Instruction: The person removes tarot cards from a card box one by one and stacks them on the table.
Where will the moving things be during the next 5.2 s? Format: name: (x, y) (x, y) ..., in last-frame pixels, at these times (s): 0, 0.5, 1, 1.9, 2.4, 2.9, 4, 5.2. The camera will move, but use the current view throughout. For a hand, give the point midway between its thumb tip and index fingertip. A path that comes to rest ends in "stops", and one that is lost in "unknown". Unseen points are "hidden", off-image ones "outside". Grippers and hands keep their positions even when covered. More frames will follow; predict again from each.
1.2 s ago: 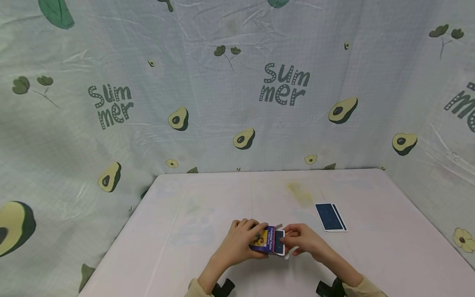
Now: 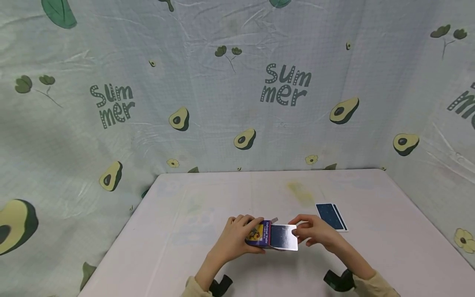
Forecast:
purple and yellow tarot card box: (258, 233) (257, 233) (255, 230) (252, 228) (244, 226) (238, 231) stops
blue-backed tarot card: (283, 237) (288, 236) (296, 224) (315, 204) (323, 207) (331, 220) (334, 218) (331, 218)
left hand: (262, 236) (261, 235) (256, 232) (255, 230) (246, 227) (240, 232) stops
right hand: (286, 228) (296, 226) (307, 217) (325, 205) (330, 213) (339, 220) (342, 224) (341, 225)

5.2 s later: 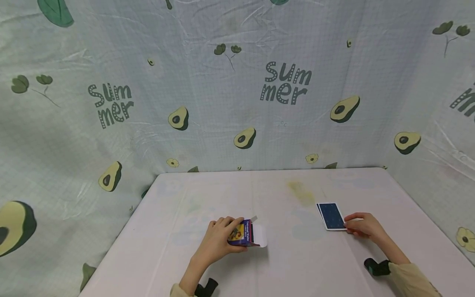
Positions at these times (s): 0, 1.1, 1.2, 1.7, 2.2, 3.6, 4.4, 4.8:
purple and yellow tarot card box: (240, 233) (244, 230) (244, 230) (250, 231) (257, 233) (265, 235) stops
right hand: (342, 224) (324, 222) (321, 222) (306, 223) (293, 227) (278, 233) stops

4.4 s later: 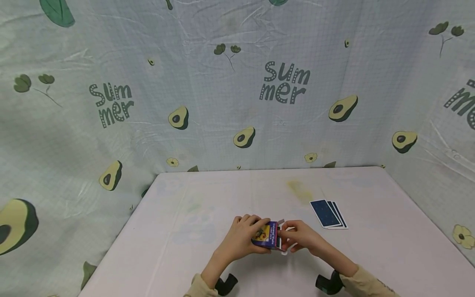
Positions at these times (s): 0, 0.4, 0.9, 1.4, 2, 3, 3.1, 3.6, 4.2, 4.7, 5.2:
purple and yellow tarot card box: (264, 234) (263, 235) (262, 235) (260, 235) (258, 238) (254, 238) (253, 239) (249, 241) stops
blue-backed tarot card: hidden (280, 238) (281, 238) (282, 240) (284, 243) (291, 242) (293, 242) (301, 234) (315, 221) (325, 215) (329, 213)
left hand: (268, 236) (266, 235) (265, 236) (263, 237) (261, 241) (257, 240) (256, 240) (252, 242) stops
right hand: (275, 233) (276, 232) (278, 229) (282, 229) (287, 233) (300, 232) (302, 232) (313, 230) (326, 227) (334, 223) (340, 221)

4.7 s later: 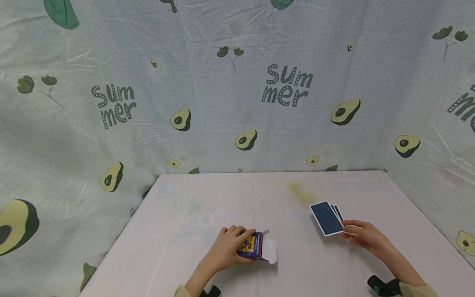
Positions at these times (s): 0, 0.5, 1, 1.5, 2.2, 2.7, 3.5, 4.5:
purple and yellow tarot card box: (250, 246) (250, 246) (251, 246) (250, 246) (251, 245) (251, 245) (254, 244) (261, 237)
left hand: (252, 247) (253, 247) (253, 247) (253, 247) (254, 246) (254, 247) (257, 245) (264, 238)
right hand: (336, 227) (342, 225) (341, 224) (342, 226) (344, 225) (337, 225) (318, 227) (295, 229)

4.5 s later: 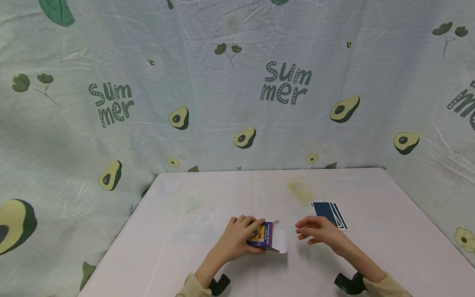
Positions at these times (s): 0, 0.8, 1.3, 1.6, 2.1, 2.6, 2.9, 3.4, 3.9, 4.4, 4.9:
purple and yellow tarot card box: (260, 235) (264, 236) (264, 240) (266, 241) (266, 242) (264, 239) (262, 238) (259, 235) (255, 232) (253, 229) (248, 231)
blue-backed tarot card: hidden hidden hidden hidden (282, 245) (282, 243) (282, 241) (282, 239) (285, 235) (289, 229) (295, 223)
left hand: (262, 236) (267, 238) (267, 241) (269, 242) (268, 242) (267, 241) (264, 239) (262, 237) (259, 234) (256, 230) (251, 232)
right hand: (293, 228) (279, 234) (276, 235) (276, 237) (276, 237) (279, 233) (281, 232) (285, 228) (293, 225) (300, 220) (308, 218)

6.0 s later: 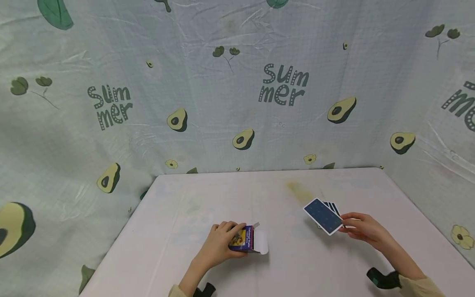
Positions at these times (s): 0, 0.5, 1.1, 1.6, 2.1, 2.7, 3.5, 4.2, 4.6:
purple and yellow tarot card box: (240, 238) (241, 241) (242, 241) (243, 241) (244, 242) (245, 242) (249, 240) (256, 236) (260, 237)
blue-backed tarot card: (324, 216) (333, 216) (335, 216) (334, 214) (331, 214) (324, 210) stops
left hand: (244, 240) (243, 242) (244, 242) (246, 243) (246, 242) (248, 243) (252, 241) (258, 237) (262, 238)
right hand: (337, 221) (343, 222) (344, 223) (344, 222) (344, 223) (343, 224) (326, 219) (309, 220) (301, 224)

